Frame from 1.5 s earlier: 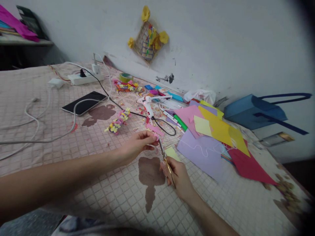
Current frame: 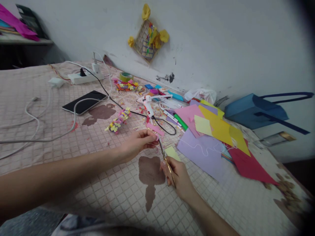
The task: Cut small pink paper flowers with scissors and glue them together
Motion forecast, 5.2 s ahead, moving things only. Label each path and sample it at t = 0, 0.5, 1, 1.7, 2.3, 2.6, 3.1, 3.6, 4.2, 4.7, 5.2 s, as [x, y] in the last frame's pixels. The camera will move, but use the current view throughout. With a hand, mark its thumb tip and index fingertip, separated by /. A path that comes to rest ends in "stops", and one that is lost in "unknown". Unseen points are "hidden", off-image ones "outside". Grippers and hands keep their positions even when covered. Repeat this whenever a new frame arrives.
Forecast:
gold-handled scissors: [166, 159] [165, 159] [165, 159] [166, 159] [166, 159] [166, 159] [166, 159] [166, 159] [168, 156] [174, 150] [175, 151]
small pink paper flower piece: [157, 138] [156, 137] [157, 137] [157, 138] [157, 138] [157, 138] [158, 138] [157, 137] [158, 140] [164, 158] [162, 159]
left hand: [157, 137]/[156, 140] [158, 136]/[155, 138] [158, 136]/[157, 140] [158, 137]/[156, 140] [158, 137]/[156, 140] [158, 138]/[156, 142] [158, 138]/[156, 142] [158, 138]/[156, 141] [159, 139]/[157, 142] [164, 158]/[162, 160] [163, 157]/[164, 161]
right hand: [161, 161]/[162, 172] [161, 161]/[162, 172] [162, 161]/[163, 172] [161, 162]/[162, 172] [161, 161]/[162, 173] [162, 162]/[163, 172] [162, 161]/[162, 171] [162, 161]/[162, 171] [165, 158]/[164, 167] [166, 158]/[164, 158] [166, 158]/[165, 160]

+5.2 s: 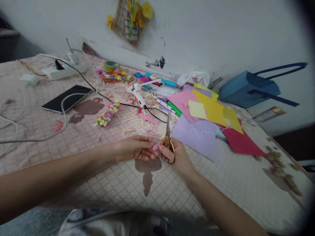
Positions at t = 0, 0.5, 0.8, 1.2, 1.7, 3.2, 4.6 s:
gold-handled scissors: [168, 138] [167, 138] [167, 139] [166, 139] [165, 139] [160, 148] [160, 148]
small pink paper flower piece: [156, 147] [156, 145] [156, 146] [155, 148] [156, 140] [149, 127] [148, 126]
left hand: [156, 145]/[158, 149] [156, 145]/[156, 143] [157, 149]/[157, 147] [157, 145]/[154, 148] [156, 140]/[152, 144] [149, 127]/[147, 130] [148, 126]/[146, 128]
right hand: [159, 146]/[159, 148] [160, 143]/[160, 148] [158, 146]/[159, 149] [159, 145]/[158, 149] [162, 141]/[159, 150] [156, 148]/[159, 159] [155, 148]/[159, 159]

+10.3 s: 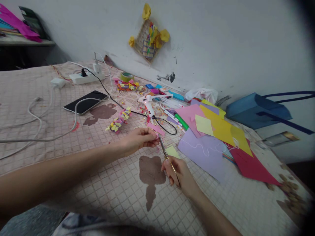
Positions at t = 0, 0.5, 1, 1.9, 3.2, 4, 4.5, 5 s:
gold-handled scissors: [167, 159] [171, 153] [175, 150] stops
small pink paper flower piece: [157, 136] [158, 140] [160, 142] [163, 160] [164, 155] [164, 154] [164, 158] [164, 155]
left hand: [159, 137]/[156, 139] [161, 141]/[159, 144] [161, 143]/[159, 146] [165, 152]/[162, 160] [165, 156]/[164, 152] [165, 155]/[162, 157] [167, 158]/[164, 159] [165, 155]/[162, 157]
right hand: [165, 159]/[164, 171] [176, 150]/[166, 168] [171, 154]/[167, 161] [166, 158]/[165, 162] [169, 154]/[169, 162] [168, 155]/[167, 160] [167, 158]/[166, 162] [166, 158]/[166, 162]

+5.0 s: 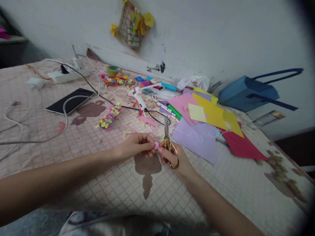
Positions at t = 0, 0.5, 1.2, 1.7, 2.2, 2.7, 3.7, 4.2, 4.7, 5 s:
gold-handled scissors: [167, 141] [169, 140] [162, 147] [161, 150] stops
small pink paper flower piece: [157, 146] [158, 148] [153, 134] [150, 129] stops
left hand: [157, 146]/[155, 148] [159, 149]/[156, 151] [153, 134]/[150, 138] [150, 130]/[147, 132] stops
right hand: [159, 148]/[159, 152] [160, 147]/[160, 152] [160, 148]/[159, 159] stops

